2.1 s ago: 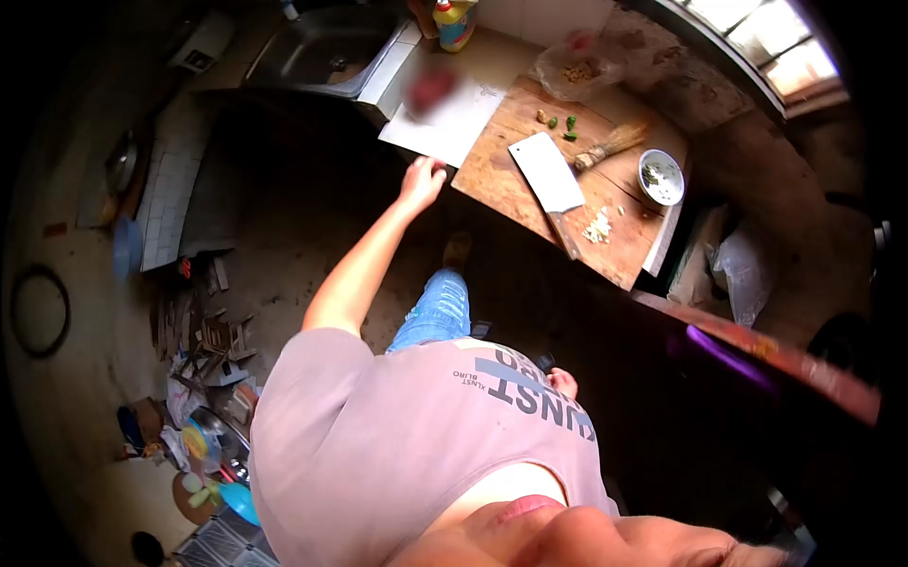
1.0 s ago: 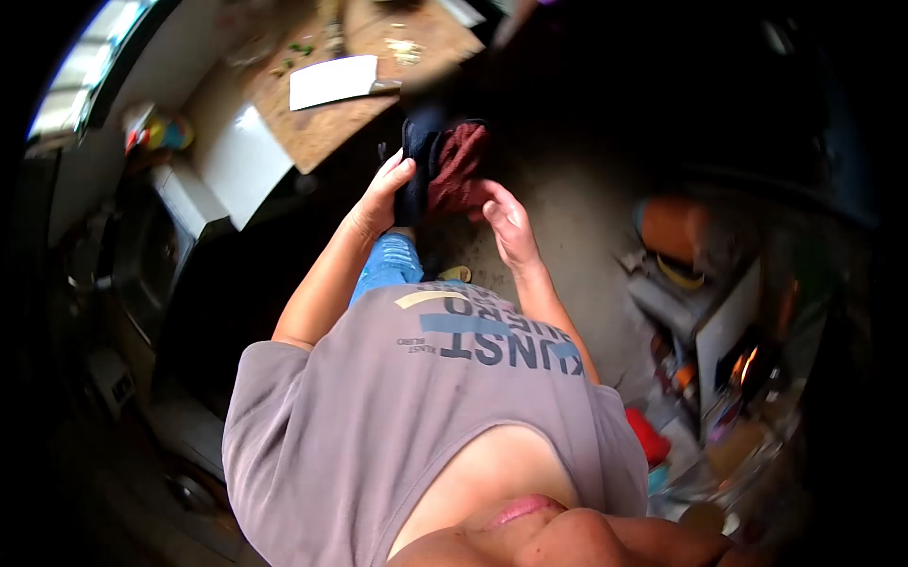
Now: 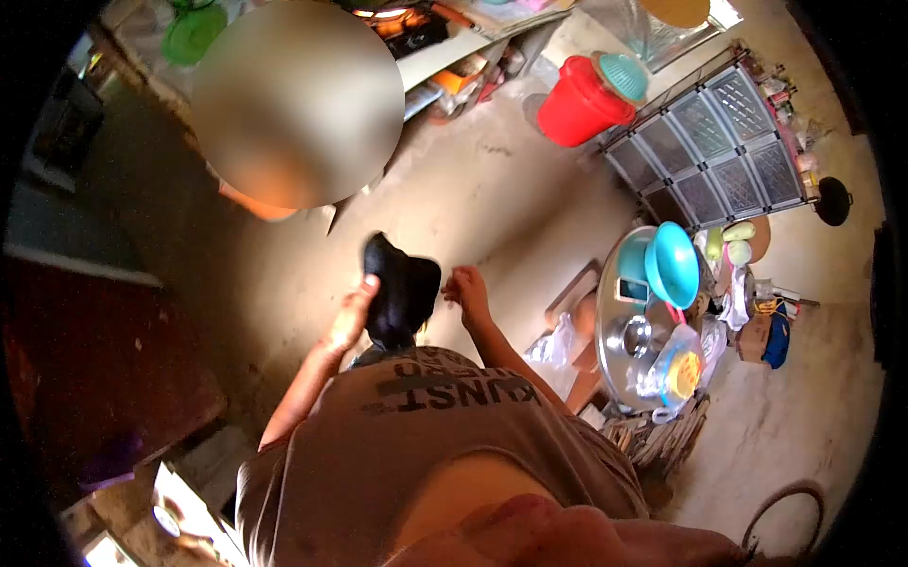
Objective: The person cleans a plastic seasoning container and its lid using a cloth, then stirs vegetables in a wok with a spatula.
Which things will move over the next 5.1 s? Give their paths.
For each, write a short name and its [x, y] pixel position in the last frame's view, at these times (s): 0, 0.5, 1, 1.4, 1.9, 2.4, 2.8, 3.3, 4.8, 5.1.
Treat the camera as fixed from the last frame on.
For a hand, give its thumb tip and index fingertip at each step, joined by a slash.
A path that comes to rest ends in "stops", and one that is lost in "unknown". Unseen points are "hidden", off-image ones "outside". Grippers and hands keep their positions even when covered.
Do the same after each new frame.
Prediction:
maroon and navy cloth: [400, 291] [567, 140] [607, 56] [589, 28] [575, 4] outside outside [583, 9] [463, 43] [434, 52]
pink seasoning box with clear hinged lid: hidden outside outside outside outside outside outside outside [420, 97] [379, 106]
small translucent lavender spoon: hidden hidden hidden hidden hidden hidden hidden outside [413, 116] [370, 122]
left hand: [375, 276]/[382, 270] [580, 167]/[588, 174] [605, 69]/[608, 72] [577, 27]/[579, 30] [538, 0]/[536, 2] [522, 4]/[515, 7] [522, 3]/[516, 5] [554, 5]/outside [440, 106]/[420, 130] [397, 116]/[375, 135]
right hand: [451, 271]/[448, 275] [547, 171]/[545, 174] [591, 68]/[588, 70] [580, 28]/[581, 30] [572, 5]/[574, 6] outside outside [572, 12]/[572, 13] [473, 65]/[461, 62] [436, 72]/[424, 64]

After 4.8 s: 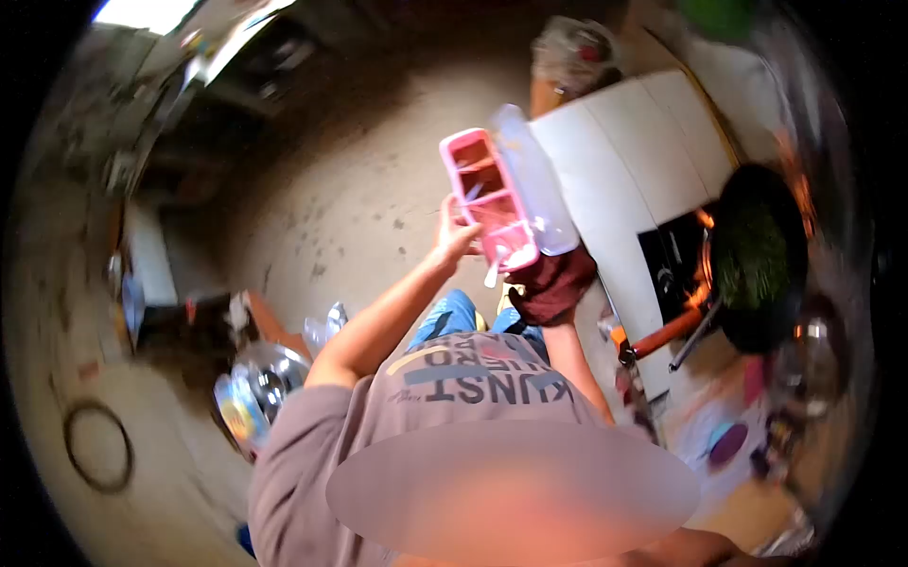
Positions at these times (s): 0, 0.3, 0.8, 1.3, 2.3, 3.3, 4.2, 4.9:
maroon and navy cloth: [553, 283] [543, 234] [557, 225] [559, 243] [607, 199] [521, 80] [581, 131] [616, 197]
pink seasoning box with clear hinged lid: [491, 200] [512, 156] [538, 145] [530, 148] [519, 143] [511, 140] [516, 143] [519, 153]
small translucent lavender spoon: [474, 190] [501, 146] [531, 140] [521, 147] [508, 145] hidden [506, 151] [507, 162]
left hand: [482, 230]/[456, 197] [497, 178]/[483, 151] [526, 169]/[510, 139] [499, 152]/[490, 134] [529, 85]/[535, 83] [521, 91]/[525, 88] [523, 95]/[528, 95] [507, 99]/[512, 101]
right hand: [521, 292]/[526, 272] [521, 228]/[538, 212] [529, 211]/[565, 204] [576, 239]/[579, 230] [633, 192]/[643, 187] [529, 86]/[530, 82] [587, 150]/[589, 142] [639, 207]/[642, 206]

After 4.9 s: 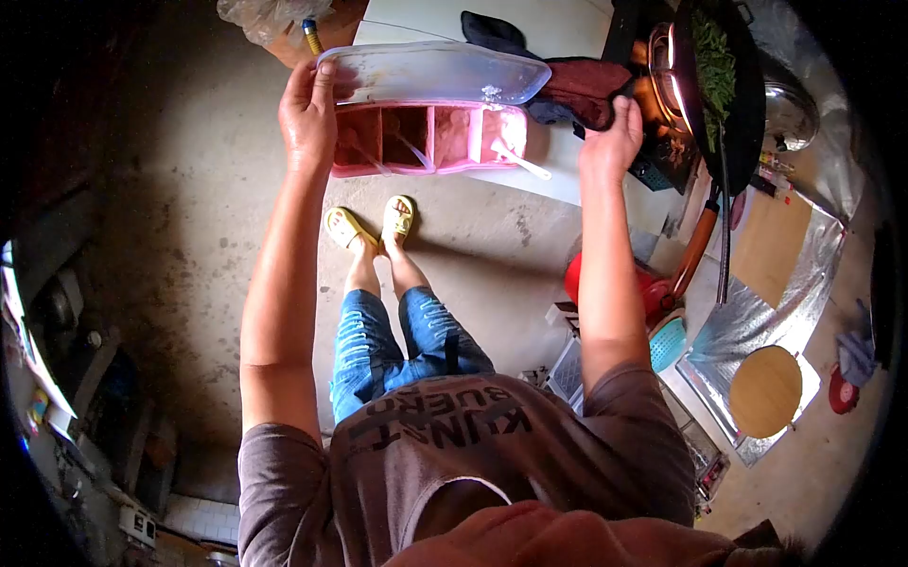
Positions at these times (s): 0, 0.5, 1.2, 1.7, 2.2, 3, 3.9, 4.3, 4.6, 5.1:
maroon and navy cloth: [575, 89] [553, 110] [515, 81] [550, 65] [506, 81] [524, 106] [537, 103] [526, 106] [523, 109] [523, 100]
pink seasoning box with clear hinged lid: [428, 130] [422, 134] [414, 130] [409, 130] [407, 129] [412, 134] [416, 131] [414, 131] [420, 131] [425, 132]
left hand: [330, 62]/[335, 56] [317, 99]/[319, 83] [319, 125]/[321, 114] [309, 129]/[312, 121] [308, 131]/[310, 122] [311, 128]/[315, 124] [308, 129]/[311, 122] [311, 127]/[313, 119] [318, 130]/[317, 120] [323, 126]/[318, 115]
right hand: [618, 94]/[616, 87] [575, 95]/[581, 85] [550, 58]/[530, 41] [594, 58]/[587, 39] [415, 106]/[388, 95] [535, 94]/[513, 86] [555, 82]/[536, 69] [535, 79]/[519, 67] [528, 94]/[512, 81] [524, 96]/[516, 80]

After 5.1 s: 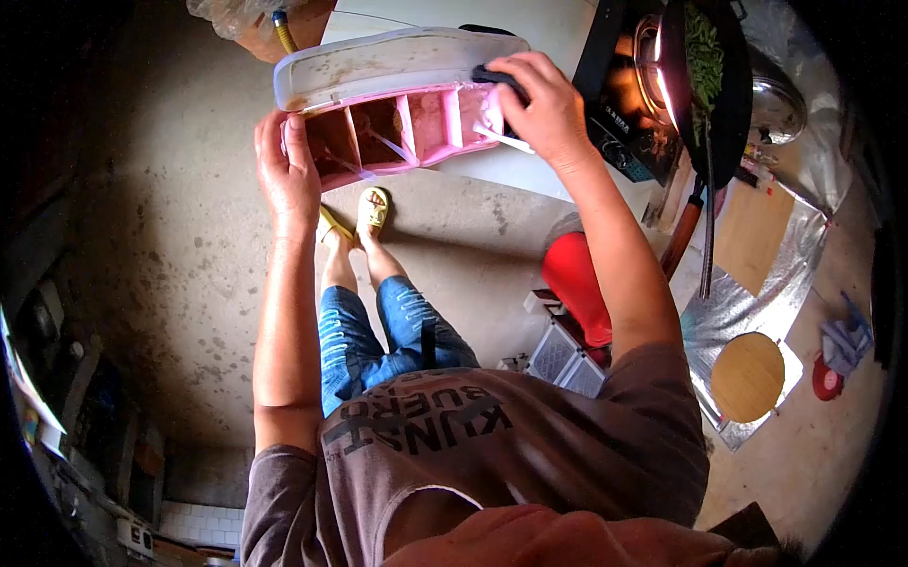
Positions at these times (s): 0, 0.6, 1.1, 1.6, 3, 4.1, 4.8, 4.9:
maroon and navy cloth: [502, 88] [487, 81] [532, 94] [498, 88] [460, 78] [393, 84] [519, 91] [512, 93]
pink seasoning box with clear hinged lid: [400, 122] [405, 125] [402, 123] [403, 128] [400, 126] [394, 130] [382, 124] [376, 125]
small translucent lavender spoon: [392, 146] [394, 149] [390, 146] [396, 151] [394, 150] [391, 155] [373, 148] [367, 146]
left hand: [294, 118]/[289, 107] [296, 120]/[298, 113] [294, 119]/[295, 113] [301, 129]/[299, 119] [305, 128]/[304, 121] [299, 135]/[304, 125] [271, 141]/[274, 132] [266, 143]/[270, 132]
right hand: [504, 84]/[496, 68] [502, 101]/[484, 89] [543, 82]/[545, 63] [498, 81]/[497, 70] [465, 92]/[450, 83] [398, 89]/[390, 75] [533, 85]/[550, 76] [524, 85]/[539, 80]

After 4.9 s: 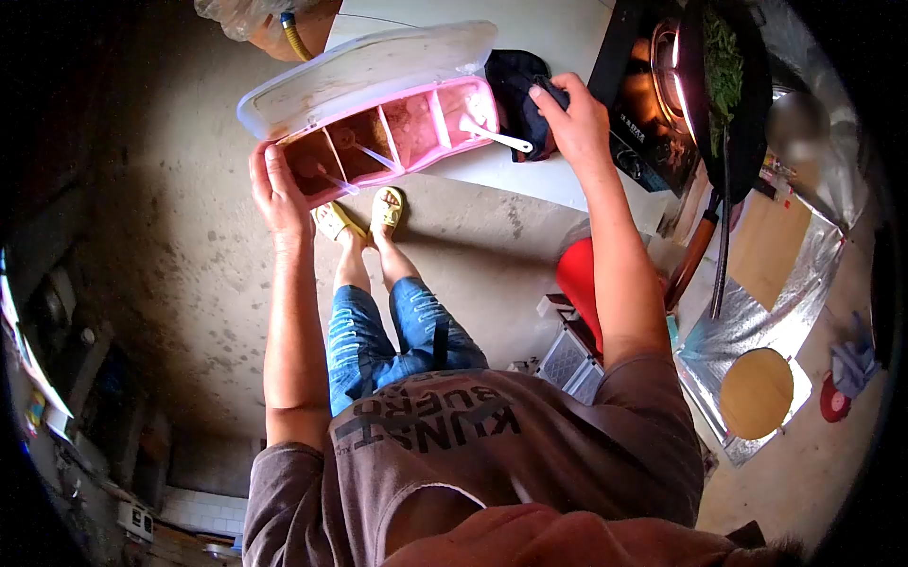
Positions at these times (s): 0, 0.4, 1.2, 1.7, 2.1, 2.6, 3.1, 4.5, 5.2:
maroon and navy cloth: [521, 99] [510, 97] [530, 90] [539, 117] [541, 134] [542, 130] [514, 145] [498, 126] [506, 124]
pink seasoning box with clear hinged lid: [382, 132] [373, 129] [374, 124] [378, 126] [378, 121] [376, 114] [379, 105] [382, 100] [383, 93]
small translucent lavender spoon: [372, 153] [367, 154] [366, 156] [369, 161] [366, 150] [366, 147] [372, 138] [392, 126] [388, 122]
left hand: [270, 150]/[276, 138] [263, 150]/[272, 135] [269, 147]/[281, 139] [269, 148]/[282, 140] [272, 145]/[285, 138] [273, 151]/[286, 153] [276, 153]/[288, 144] [342, 179]/[313, 153] [345, 178]/[313, 148]
right hand: [533, 91]/[550, 86] [521, 90]/[518, 73] [487, 90]/[488, 77] [497, 124]/[502, 114] [489, 76]/[491, 73] [496, 91]/[504, 93] [444, 117]/[454, 118] [478, 82]/[486, 69] [475, 73]/[481, 64]

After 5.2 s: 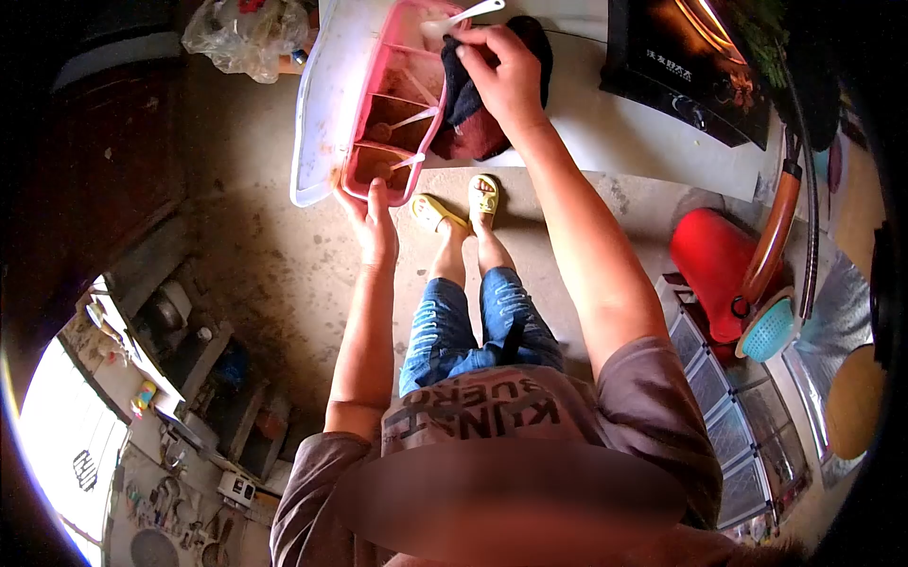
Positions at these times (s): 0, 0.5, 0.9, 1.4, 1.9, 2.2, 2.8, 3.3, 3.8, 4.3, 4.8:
maroon and navy cloth: [475, 96] [473, 93] [462, 156] [460, 146] [451, 156] [449, 166] [431, 121] [431, 121] [431, 121] [431, 121] [466, 128]
small translucent lavender spoon: [409, 120] [405, 113] [399, 124] [392, 158] [394, 158] [395, 157] [400, 150] [376, 138] [422, 110] [420, 114] [426, 107]
left hand: [378, 180]/[345, 160] [380, 175]/[347, 156] [383, 167]/[352, 155] [383, 165]/[354, 155] [385, 164]/[352, 153] [383, 165]/[354, 153] [384, 177]/[363, 153] [388, 177]/[361, 156] [382, 177]/[356, 160] [400, 188]/[357, 161] [389, 172]/[363, 155]
right hand: [458, 53]/[459, 41] [463, 38]/[463, 31] [437, 138]/[437, 130] [445, 103]/[448, 95] [443, 109]/[441, 101] [439, 114]/[439, 108] [459, 54]/[463, 43] [379, 154]/[394, 149] [417, 112]/[440, 102] [488, 124]/[493, 108] [494, 134]/[495, 118]

